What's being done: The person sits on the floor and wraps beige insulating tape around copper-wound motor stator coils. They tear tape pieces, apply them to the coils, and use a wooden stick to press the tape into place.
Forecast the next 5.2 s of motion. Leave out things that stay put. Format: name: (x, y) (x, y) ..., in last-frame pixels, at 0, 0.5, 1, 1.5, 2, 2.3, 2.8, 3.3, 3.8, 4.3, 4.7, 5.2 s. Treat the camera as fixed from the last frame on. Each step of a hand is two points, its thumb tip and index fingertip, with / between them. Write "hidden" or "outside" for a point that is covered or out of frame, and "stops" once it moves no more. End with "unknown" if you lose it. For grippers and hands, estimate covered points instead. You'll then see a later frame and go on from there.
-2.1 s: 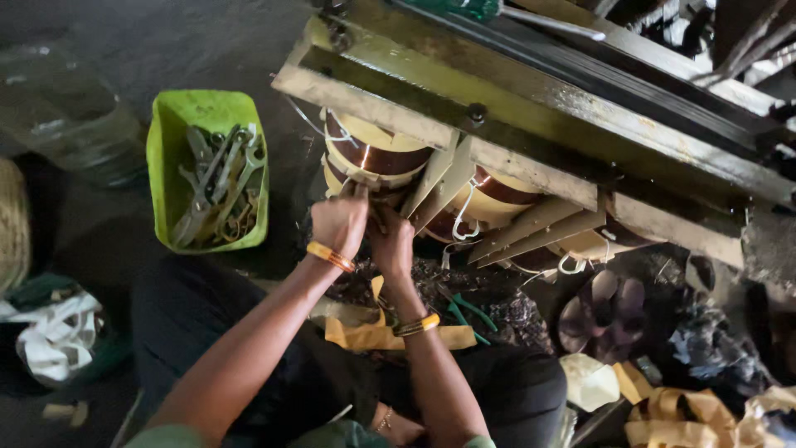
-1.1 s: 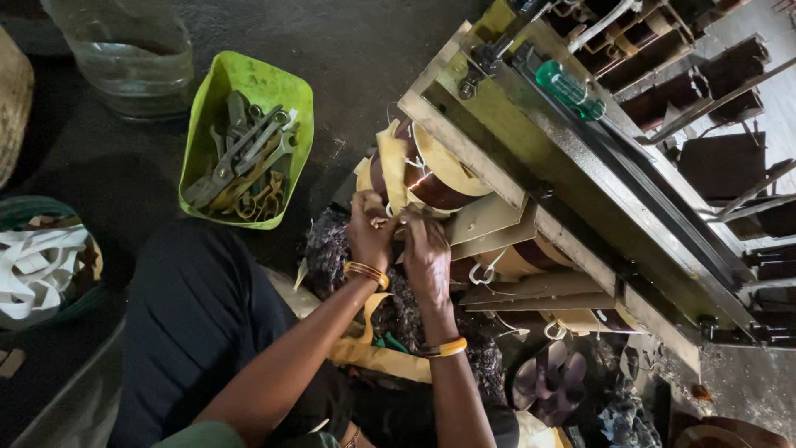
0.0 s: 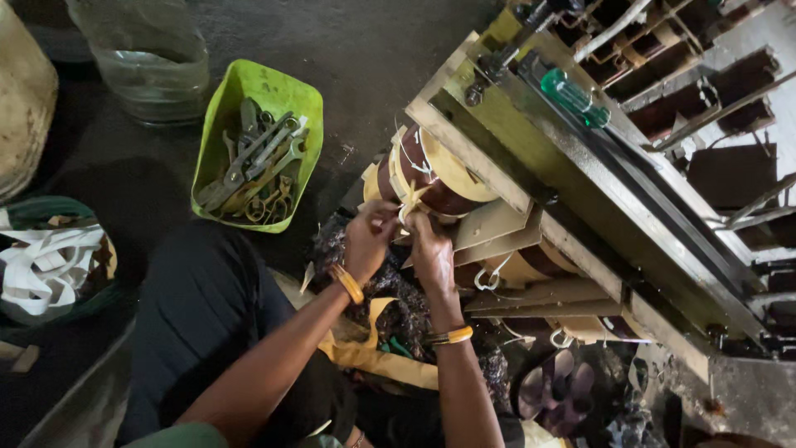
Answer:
narrow beige tape strip: (412, 199) (381, 240) (398, 230) (391, 268) (387, 234) (412, 230) (425, 229) (392, 221) (399, 226) (412, 214) (423, 205) (419, 210)
left hand: (394, 220)/(395, 212) (388, 251)/(390, 254) (399, 240)/(397, 218) (393, 248)/(394, 244) (389, 218)/(394, 209) (399, 215)/(402, 215) (397, 217)/(397, 214) (368, 239)/(382, 223) (395, 238)/(393, 232) (400, 231)/(402, 227) (404, 216)/(399, 214) (393, 224)/(403, 210)
right hand: (415, 227)/(411, 221) (410, 222)/(407, 216) (411, 221)/(413, 216) (410, 239)/(411, 215) (416, 220)/(432, 206) (411, 226)/(430, 217) (400, 227)/(401, 211) (407, 225)/(409, 220) (406, 239)/(410, 220) (417, 236)/(419, 227) (414, 241)/(418, 221) (406, 221)/(407, 211)

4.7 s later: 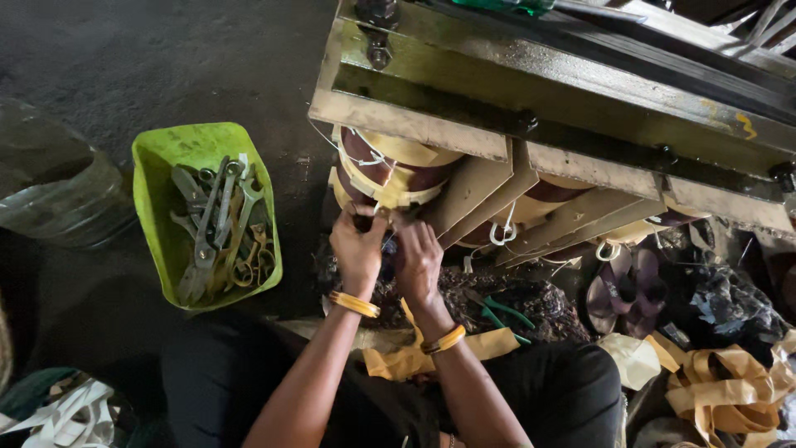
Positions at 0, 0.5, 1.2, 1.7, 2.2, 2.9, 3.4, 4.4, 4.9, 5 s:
narrow beige tape strip: (393, 193) (391, 201) (380, 228) (367, 261) (379, 211) (388, 219) (363, 247) (387, 220) stops
left hand: (381, 213)/(375, 214) (374, 228)/(375, 209) (378, 239)/(376, 228) (361, 246)/(365, 248) (374, 233)/(377, 226) (362, 232)/(366, 224) (354, 249)/(350, 242) (370, 234)/(373, 228) (371, 228)/(368, 218) (372, 231)/(375, 219)
right hand: (403, 234)/(396, 213) (384, 220)/(380, 208) (393, 233)/(385, 217) (382, 250)/(381, 237) (383, 235)/(384, 235) (373, 246)/(379, 228) (380, 255)/(374, 236) (380, 244)/(384, 242) (376, 259)/(386, 224) (375, 252)/(383, 224)

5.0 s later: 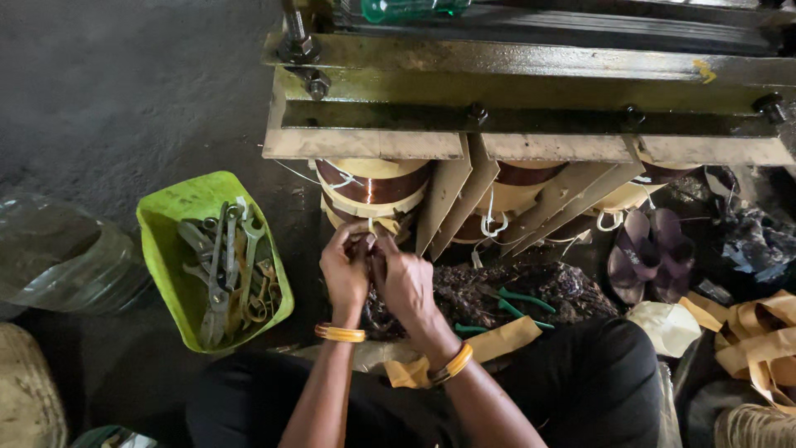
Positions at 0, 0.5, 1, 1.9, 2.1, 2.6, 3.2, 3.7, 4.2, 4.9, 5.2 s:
narrow beige tape strip: (386, 227) (367, 239) (369, 236) (369, 227) (369, 228) (370, 228) (361, 247) (364, 247) (352, 231) (372, 217) (372, 216)
left hand: (370, 239)/(370, 227) (362, 254)/(352, 227) (358, 233)/(353, 232) (353, 233)/(353, 229) (350, 234)/(348, 228) (358, 238)/(354, 228) (353, 247)/(358, 236) (354, 246)/(352, 236) (348, 241)/(339, 234) (359, 217)/(362, 223) (360, 214)/(368, 221)
right hand: (377, 259)/(380, 231) (365, 249)/(372, 237) (389, 244)/(384, 228) (370, 278)/(382, 249) (365, 282)/(371, 239) (379, 282)/(381, 229) (366, 251)/(370, 241) (436, 329)/(433, 284) (648, 362)/(652, 341) (368, 251)/(383, 211) (362, 219)/(365, 201)

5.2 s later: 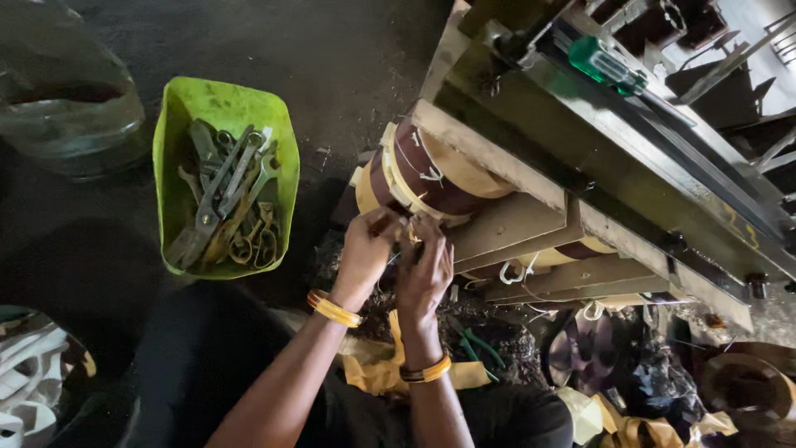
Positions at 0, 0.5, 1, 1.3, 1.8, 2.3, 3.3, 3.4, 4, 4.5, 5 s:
narrow beige tape strip: (412, 233) (418, 221) (413, 227) (413, 229) (412, 236) (414, 234) (413, 241) (411, 243) (436, 260) stops
long wide beige tape strip: (386, 373) (386, 373) (386, 373) (386, 373) (386, 373) (386, 373) (386, 373) (386, 373) (404, 378) (460, 406) (487, 419)
short folded beige tape strip: hidden hidden hidden hidden hidden hidden hidden hidden hidden (534, 415) outside
left hand: (396, 223)/(399, 232) (412, 230)/(420, 225) (409, 228)/(411, 219) (403, 236)/(405, 218) (406, 232)/(408, 227) (400, 227)/(406, 219) (406, 240)/(410, 232) (411, 239)/(411, 231) (390, 278)/(387, 287) (471, 408)/(471, 397) (508, 436)/(493, 424)
right hand: (406, 233)/(420, 219) (424, 225)/(440, 216) (422, 278)/(424, 254) (412, 270)/(431, 239) (399, 241)/(418, 224) (424, 239)/(421, 230) (421, 253)/(419, 236) (421, 251)/(417, 233) (417, 312)/(427, 308) (561, 424)/(561, 401) outside

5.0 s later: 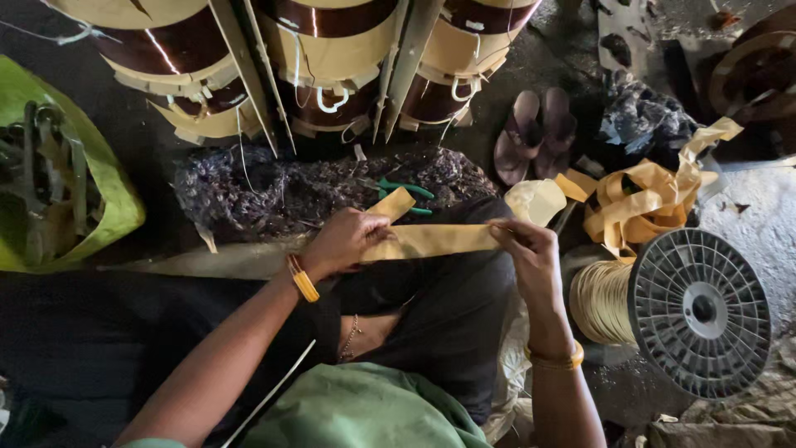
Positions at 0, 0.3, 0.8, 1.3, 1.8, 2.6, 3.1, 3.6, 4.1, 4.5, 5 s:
long wide beige tape strip: (379, 230) (383, 232) (344, 236) stops
short folded beige tape strip: (450, 238) (505, 238) (512, 240) (512, 245) (511, 244) (406, 253) (396, 184) (348, 214) (351, 170) (378, 149) (365, 145)
left hand: (393, 233)/(381, 231) (381, 225)/(372, 228) (486, 236)/(484, 233) (474, 225)/(489, 232) (480, 231)/(482, 234) (367, 234)/(384, 237) (372, 186)/(373, 188) (350, 183)/(354, 159) (347, 137)/(342, 119) (354, 86)/(351, 83) (342, 98)/(351, 69)
right hand: (493, 231)/(489, 225) (547, 242)/(544, 237) (559, 247)/(553, 241) (548, 263)/(542, 256) (543, 255)/(541, 245) (544, 229)/(552, 194) (464, 208)/(464, 181) (393, 201)/(373, 148) (364, 134)/(358, 129) (378, 127)/(371, 125) (361, 116)/(355, 115)

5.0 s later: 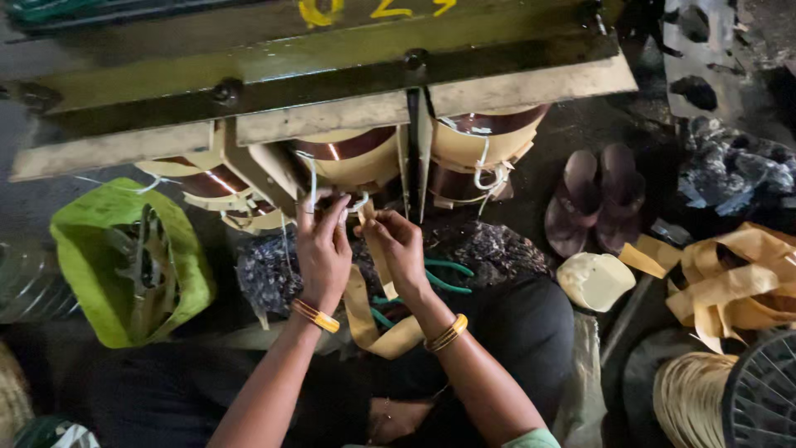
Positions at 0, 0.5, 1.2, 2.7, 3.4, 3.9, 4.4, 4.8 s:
short folded beige tape strip: (377, 249) (360, 251) (371, 211) (343, 205) (339, 204) (344, 198) (341, 205) (351, 233)
left hand: (340, 221)/(347, 194) (343, 205)/(338, 199) (356, 199)/(355, 194) (340, 208)/(330, 194) (346, 197)/(334, 195) (345, 224)/(336, 202) (338, 227)/(334, 213) (344, 216)/(358, 222)
right hand: (372, 221)/(367, 219) (356, 215)/(349, 212) (375, 203)/(368, 209) (345, 198)/(348, 193) (343, 210)/(322, 200) (349, 198)/(343, 195) (352, 201)/(342, 191) (350, 211)/(328, 197)

